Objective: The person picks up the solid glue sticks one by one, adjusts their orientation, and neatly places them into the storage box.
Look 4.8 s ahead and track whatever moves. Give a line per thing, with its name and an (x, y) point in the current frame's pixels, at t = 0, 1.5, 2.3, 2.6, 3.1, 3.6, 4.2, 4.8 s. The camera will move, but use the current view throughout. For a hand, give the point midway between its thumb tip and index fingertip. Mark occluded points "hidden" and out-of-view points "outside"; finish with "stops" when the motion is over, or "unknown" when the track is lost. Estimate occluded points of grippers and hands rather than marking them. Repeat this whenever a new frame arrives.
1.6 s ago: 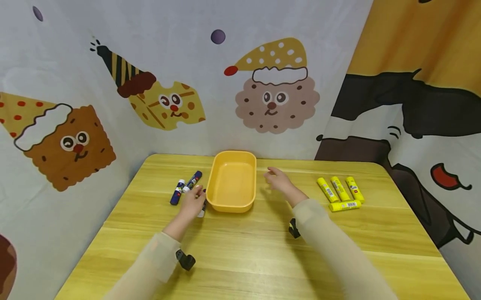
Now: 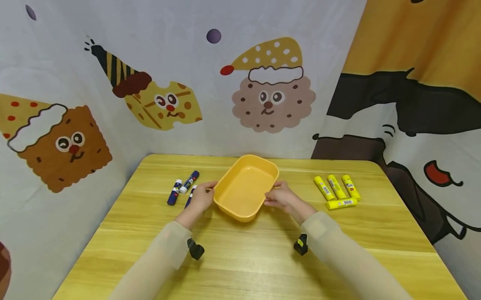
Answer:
orange plastic storage box: (247, 187) (248, 190) (258, 193) (261, 195) (265, 198) (266, 194) stops
left hand: (216, 186) (218, 202) (221, 190) (224, 185) (228, 188) (231, 183) (233, 183) (216, 175)
right hand: (270, 191) (270, 161) (291, 177) (297, 185) (304, 191) (305, 188) stops

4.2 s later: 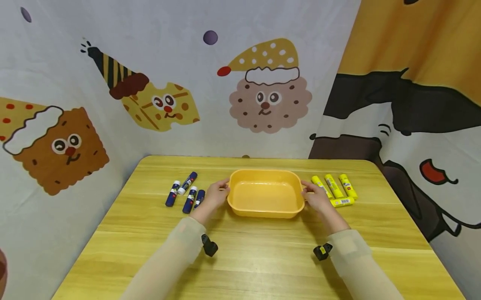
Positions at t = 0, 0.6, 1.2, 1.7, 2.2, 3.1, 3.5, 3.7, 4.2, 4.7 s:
blue glue stick with white end: (173, 193) (173, 193) (173, 193) (173, 192) (174, 192) (176, 175) (186, 173) (192, 172) (218, 172) (243, 176)
left hand: (231, 183) (214, 176) (177, 180) (175, 187) (177, 189) (178, 172) (188, 170) (194, 169) (221, 168) (246, 172)

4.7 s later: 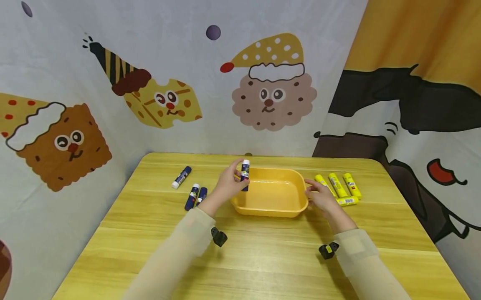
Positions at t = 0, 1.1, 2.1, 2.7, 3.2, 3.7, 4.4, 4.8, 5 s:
blue glue stick with white end: (245, 175) (277, 189) (293, 194) (294, 196) stops
left hand: (248, 170) (281, 184) (297, 190) (298, 194) (300, 196) (298, 197) (288, 179) (273, 172) (257, 168)

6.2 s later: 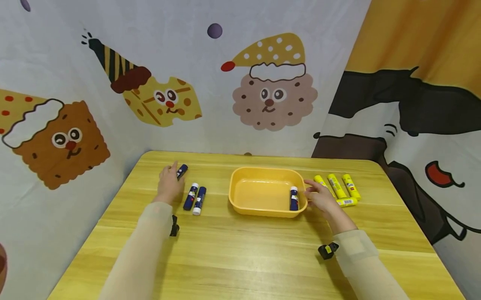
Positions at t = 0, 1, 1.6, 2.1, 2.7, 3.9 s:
blue glue stick with white end: (179, 174) (179, 174) (179, 174) (176, 171) (176, 178) (177, 186)
left hand: (180, 169) (174, 177) (173, 174) (172, 164) (176, 166) (180, 180)

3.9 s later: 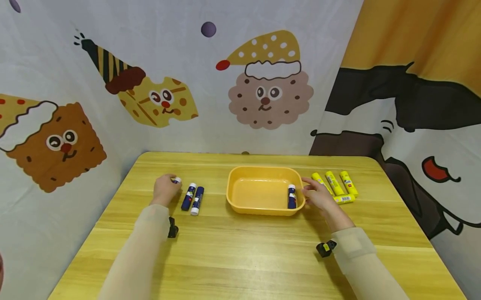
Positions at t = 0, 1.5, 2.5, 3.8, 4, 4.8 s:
blue glue stick with white end: (174, 187) (175, 186) (177, 174) (219, 163) (228, 163) (251, 171)
left hand: (178, 180) (177, 181) (179, 172) (222, 160) (231, 161) (255, 168)

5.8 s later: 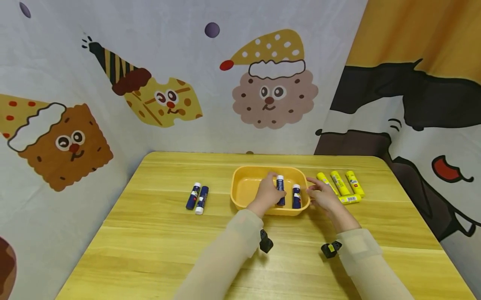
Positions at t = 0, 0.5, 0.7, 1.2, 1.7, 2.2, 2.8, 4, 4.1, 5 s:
blue glue stick with white end: (280, 190) (287, 194) stops
left hand: (284, 184) (290, 190) (291, 191) (292, 191) (291, 192) (290, 192) (280, 181) (212, 170) (206, 173) (196, 190)

